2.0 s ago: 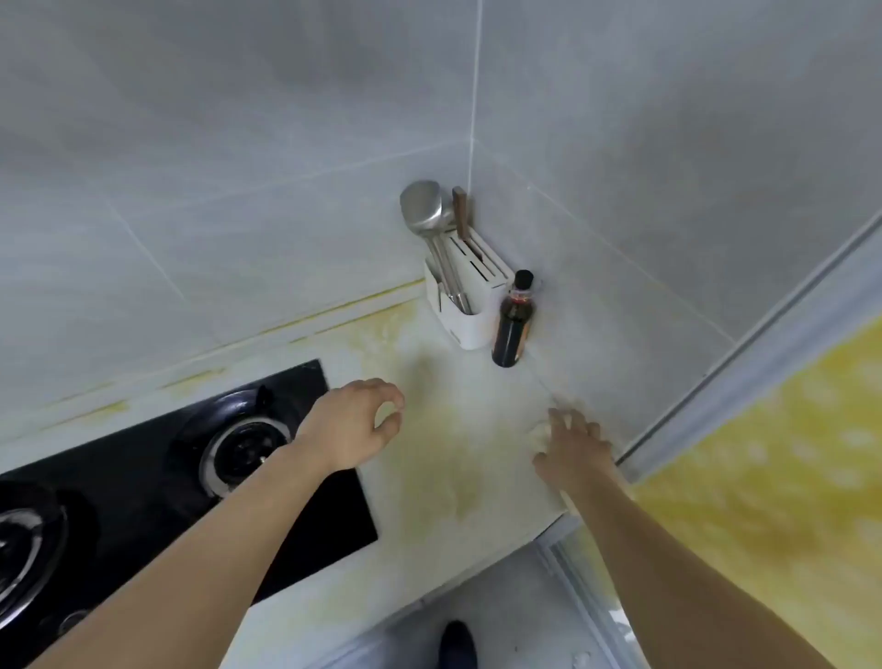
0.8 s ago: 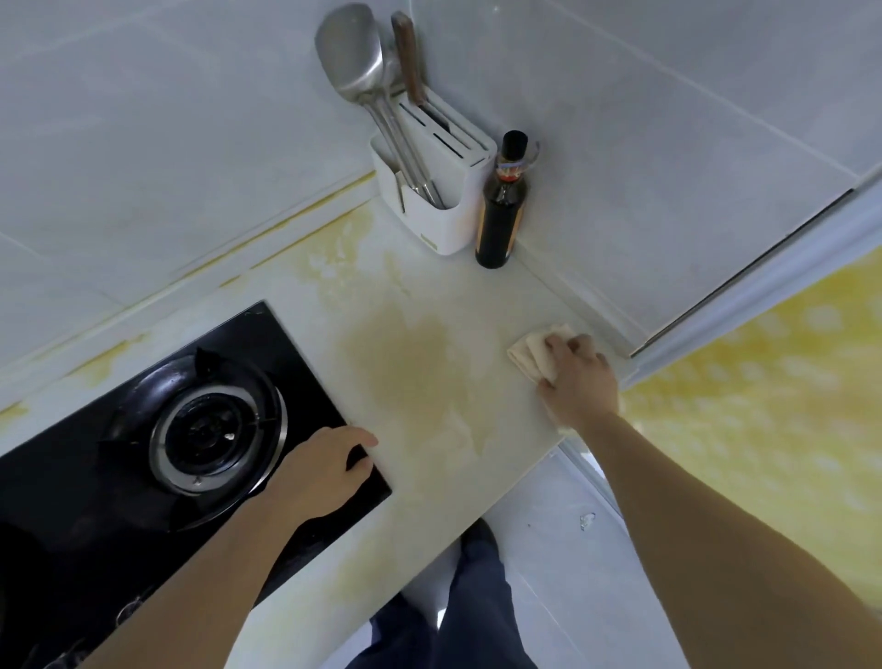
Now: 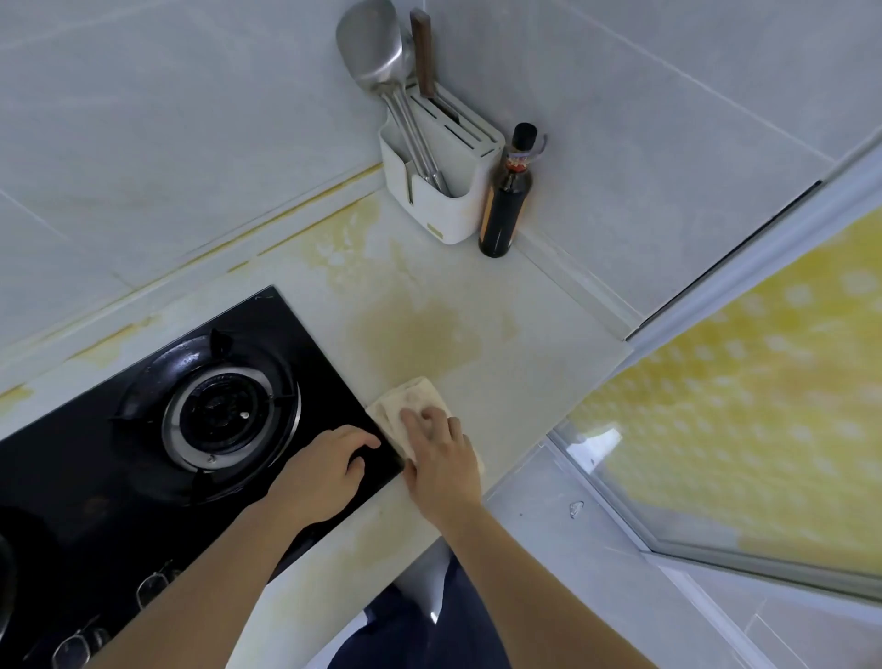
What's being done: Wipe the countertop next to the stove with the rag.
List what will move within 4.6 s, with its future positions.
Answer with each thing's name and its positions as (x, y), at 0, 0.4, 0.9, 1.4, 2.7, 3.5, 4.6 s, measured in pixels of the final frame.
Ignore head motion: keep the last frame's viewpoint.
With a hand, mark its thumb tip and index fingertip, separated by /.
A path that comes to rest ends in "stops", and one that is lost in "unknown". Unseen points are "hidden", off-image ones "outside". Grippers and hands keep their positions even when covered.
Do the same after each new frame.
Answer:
cream cleaning rag: (413, 419) (425, 407) (523, 351) (524, 327) (414, 371) (440, 352) (383, 392)
left hand: (359, 454)/(379, 439) (403, 434)/(428, 396) (508, 401)/(528, 352) (354, 355)/(325, 314) (348, 411)/(303, 344) stops
right hand: (410, 465)/(409, 414) (428, 450)/(431, 406) (537, 386)/(540, 353) (515, 351)/(531, 318) (417, 399)/(425, 356) (447, 380)/(451, 346) (387, 420)/(383, 388)

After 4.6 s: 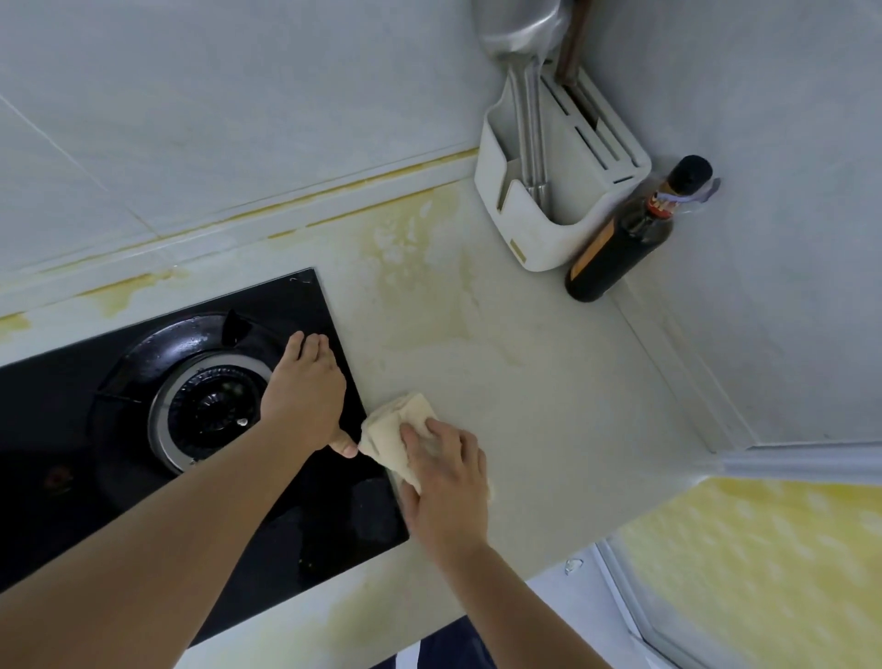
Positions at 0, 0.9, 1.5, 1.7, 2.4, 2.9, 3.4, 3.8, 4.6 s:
cream cleaning rag: (405, 439) (508, 332) (411, 347) (487, 299) (437, 210) (312, 248) (411, 226) (342, 279) (441, 469)
left hand: (357, 453)/(327, 348) (356, 398)/(317, 299) (353, 395)/(311, 297) (352, 393)/(312, 294) (351, 390)/(320, 293) (350, 392)/(321, 298) (350, 392)/(314, 304) (353, 395)/(314, 336) (356, 371)/(333, 303)
right hand: (400, 476)/(406, 432) (488, 356)/(524, 324) (419, 379)/(424, 334) (482, 328)/(501, 293) (427, 224)/(447, 195) (319, 272)/(319, 239) (414, 246)/(421, 216) (349, 306)/(345, 272) (446, 514)/(451, 465)

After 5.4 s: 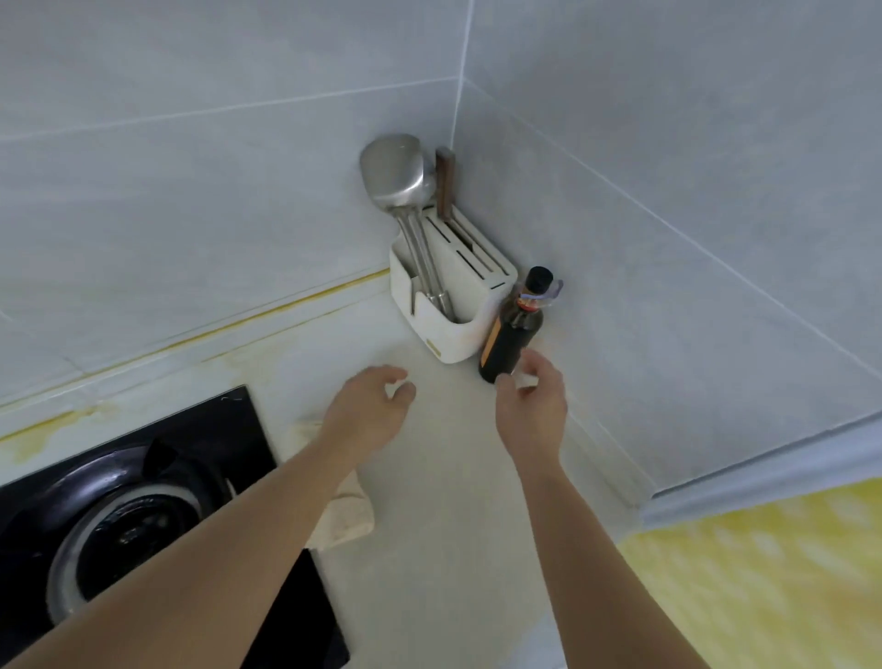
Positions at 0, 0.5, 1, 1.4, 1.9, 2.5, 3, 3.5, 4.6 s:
cream cleaning rag: (339, 502) (339, 502) (339, 502) (339, 502) (339, 502) (339, 502) (322, 453) (348, 361) (425, 266)
white utensil holder with utensils: (451, 287) (459, 275) (469, 304) (513, 340) (531, 359) (540, 370) stops
dark sauce bottle: (513, 331) (513, 327) (538, 372) (597, 439) (612, 459) (634, 475) (634, 475) (634, 475) hidden
left hand: (410, 380)/(409, 373) (451, 315)/(446, 330) (453, 346)/(459, 358) (512, 387)/(499, 395) (542, 398)/(509, 414) (434, 428)/(426, 442) (276, 421)/(274, 375) (286, 441)/(295, 357) (282, 440)/(287, 354)
right hand: (506, 377)/(521, 351) (528, 291)/(541, 291) (562, 344)/(572, 354) (639, 418)/(642, 422) (659, 440)/(669, 435) (562, 546)/(576, 523) (298, 523)/(307, 471) (351, 395)/(350, 356) (429, 280)/(440, 262)

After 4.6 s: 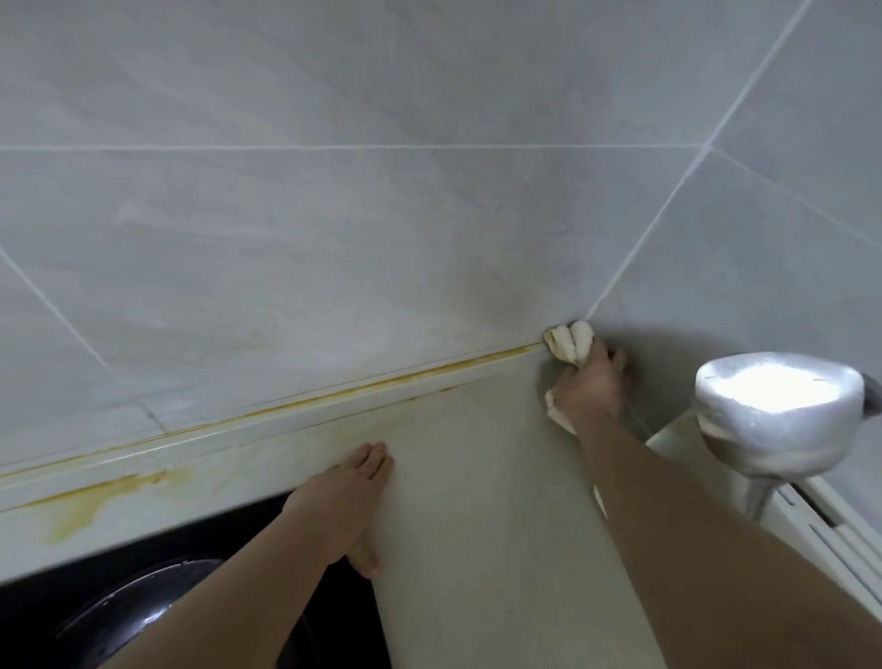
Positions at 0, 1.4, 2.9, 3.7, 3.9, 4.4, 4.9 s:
cream cleaning rag: (568, 356) (385, 400) (561, 368) (390, 428) (418, 420) (395, 437) (500, 371)
left hand: (373, 568)/(391, 440) (372, 572)/(393, 446) (386, 561)/(402, 434) (372, 564)/(389, 436) (382, 575)/(396, 442) (375, 569)/(395, 440) (381, 551)/(324, 451)
right hand: (572, 375)/(587, 354) (391, 420)/(387, 397) (558, 393)/(580, 372) (395, 445)/(390, 408) (429, 439)/(423, 397) (409, 453)/(391, 421) (504, 385)/(515, 361)

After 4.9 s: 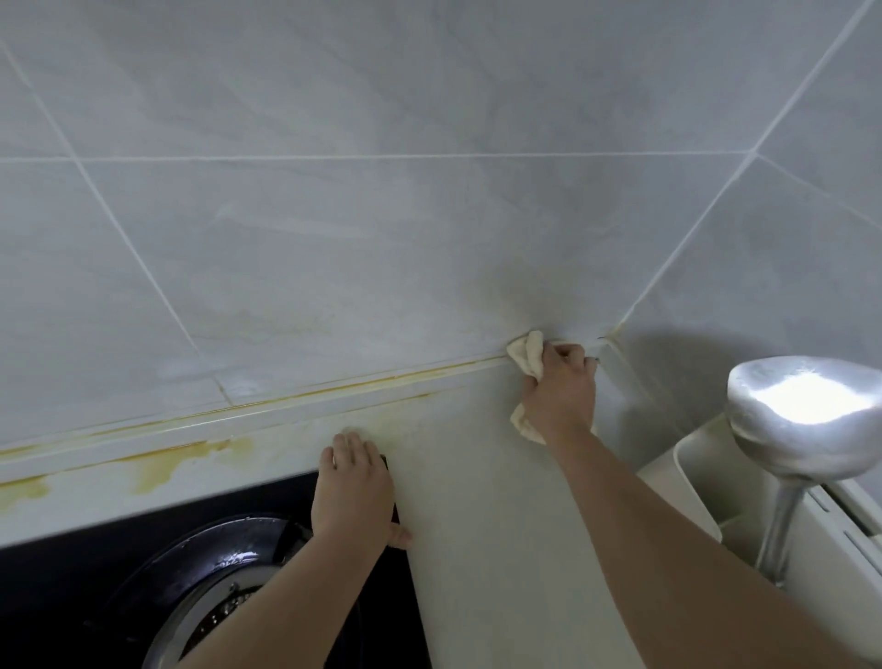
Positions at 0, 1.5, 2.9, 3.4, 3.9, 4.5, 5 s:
cream cleaning rag: (529, 367) (541, 386) (413, 463) stops
white utensil holder with utensils: (779, 545) (779, 545) (779, 545) (795, 556) (708, 435) (669, 392) (669, 392)
left hand: (411, 528)/(362, 433) (418, 522)/(364, 431) (400, 538)/(348, 463) (752, 579)/(759, 589) (621, 622)/(611, 574) outside/(503, 571) outside/(514, 594)
right hand: (532, 381)/(544, 359) (551, 403)/(556, 369) (518, 490)/(516, 467) unknown

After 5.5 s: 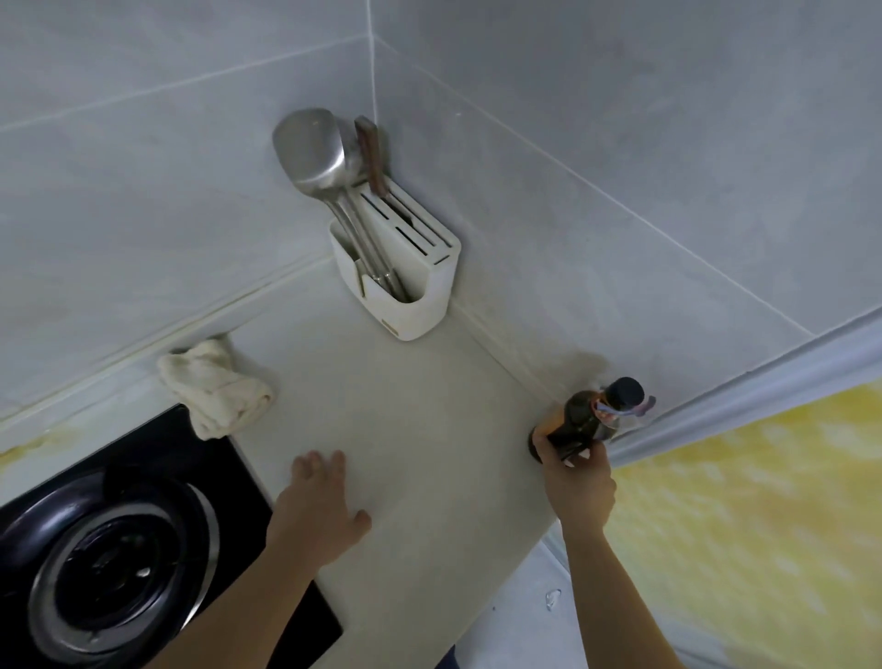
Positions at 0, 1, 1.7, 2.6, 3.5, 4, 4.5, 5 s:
cream cleaning rag: (215, 389) (215, 389) (196, 386) (284, 293) (209, 343) (166, 365) (312, 319) (234, 350)
dark sauce bottle: (580, 423) (477, 301) stops
left hand: (366, 504)/(334, 443) (370, 495)/(337, 441) (145, 465)/(114, 440) (194, 459)/(154, 426) stops
right hand: (541, 436)/(571, 445) (440, 324)/(474, 332) (207, 417)/(206, 382) (271, 312)/(289, 269) (227, 348)/(197, 325) (188, 380)/(161, 348) (318, 329)/(310, 301) (233, 361)/(234, 334)

